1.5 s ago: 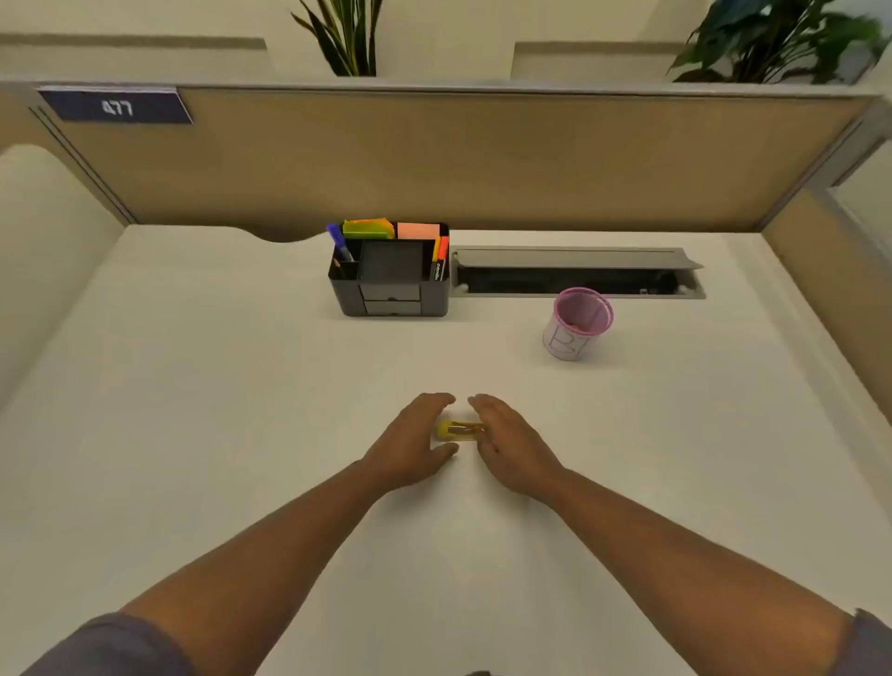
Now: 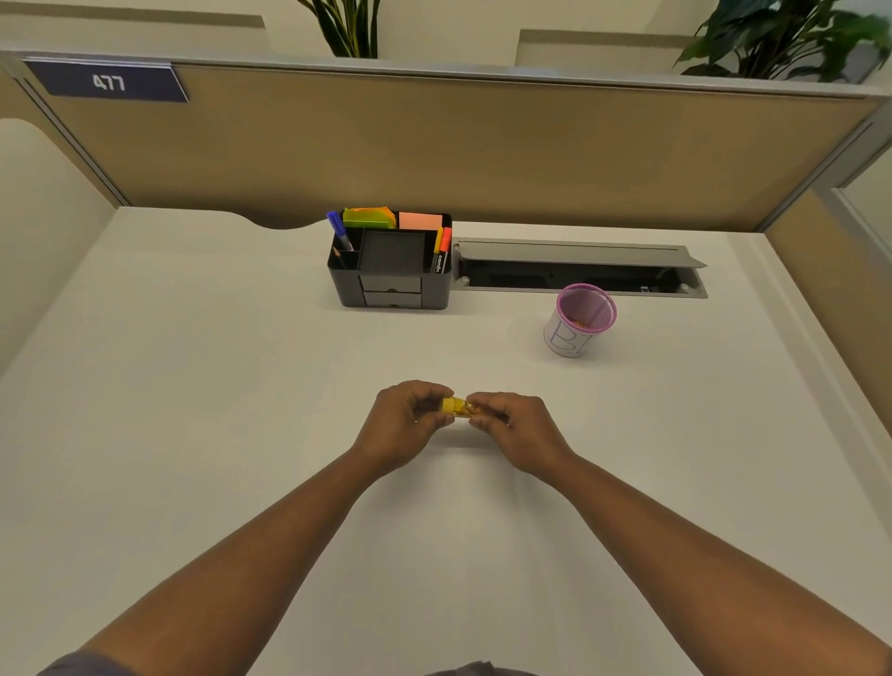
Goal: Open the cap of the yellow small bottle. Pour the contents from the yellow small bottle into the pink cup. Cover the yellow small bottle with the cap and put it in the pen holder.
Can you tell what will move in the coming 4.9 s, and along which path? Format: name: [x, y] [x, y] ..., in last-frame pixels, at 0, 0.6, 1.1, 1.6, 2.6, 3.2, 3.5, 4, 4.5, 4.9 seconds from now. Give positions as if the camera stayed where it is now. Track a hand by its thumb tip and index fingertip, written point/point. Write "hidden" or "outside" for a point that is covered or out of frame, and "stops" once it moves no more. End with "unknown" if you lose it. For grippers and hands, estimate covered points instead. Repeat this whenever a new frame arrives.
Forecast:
small translucent yellow bottle: [471, 408] [478, 399] [510, 360] [604, 316] [595, 303] [591, 314] [534, 333] [489, 342] [485, 344] [478, 340]
yellow bottle cap: [449, 406] [448, 392] [463, 382] [466, 376] [466, 375] [472, 357] [475, 332] [463, 340] [460, 342] [455, 336]
left hand: [450, 420]/[450, 396] [453, 404]/[454, 384] [468, 390]/[466, 379] [465, 383]/[469, 377] [467, 381]/[469, 375] [475, 367]/[469, 355] [471, 341]/[471, 324] [457, 347]/[463, 326] [454, 343]/[460, 326] [447, 336]/[454, 322]
right hand: [474, 420]/[467, 401] [482, 411]/[476, 394] [514, 376]/[511, 358] [604, 324]/[612, 307] [596, 298]/[600, 286] [604, 313]/[618, 301] [553, 338]/[557, 330] [514, 344]/[513, 335] [507, 345]/[507, 336] [497, 340]/[498, 331]

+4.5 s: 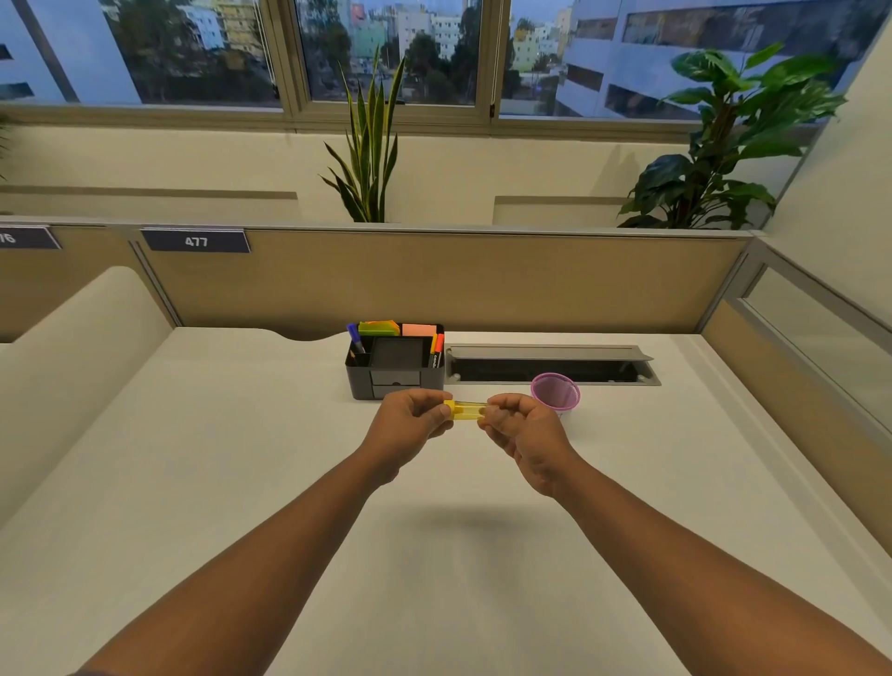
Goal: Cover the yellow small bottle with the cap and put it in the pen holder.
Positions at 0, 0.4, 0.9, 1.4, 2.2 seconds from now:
small translucent yellow bottle: [470, 410] [464, 407] [448, 410] [414, 360] [402, 364]
yellow bottle cap: [450, 408] [446, 404] [431, 404] [398, 356] [385, 362]
left hand: [446, 408]/[450, 397] [440, 404]/[446, 395] [422, 426]/[419, 406] [404, 444]/[405, 442] [408, 427]/[409, 422]
right hand: [487, 410]/[486, 404] [480, 407]/[480, 401] [457, 424]/[457, 413] [423, 369]/[421, 360] [412, 372]/[410, 350]

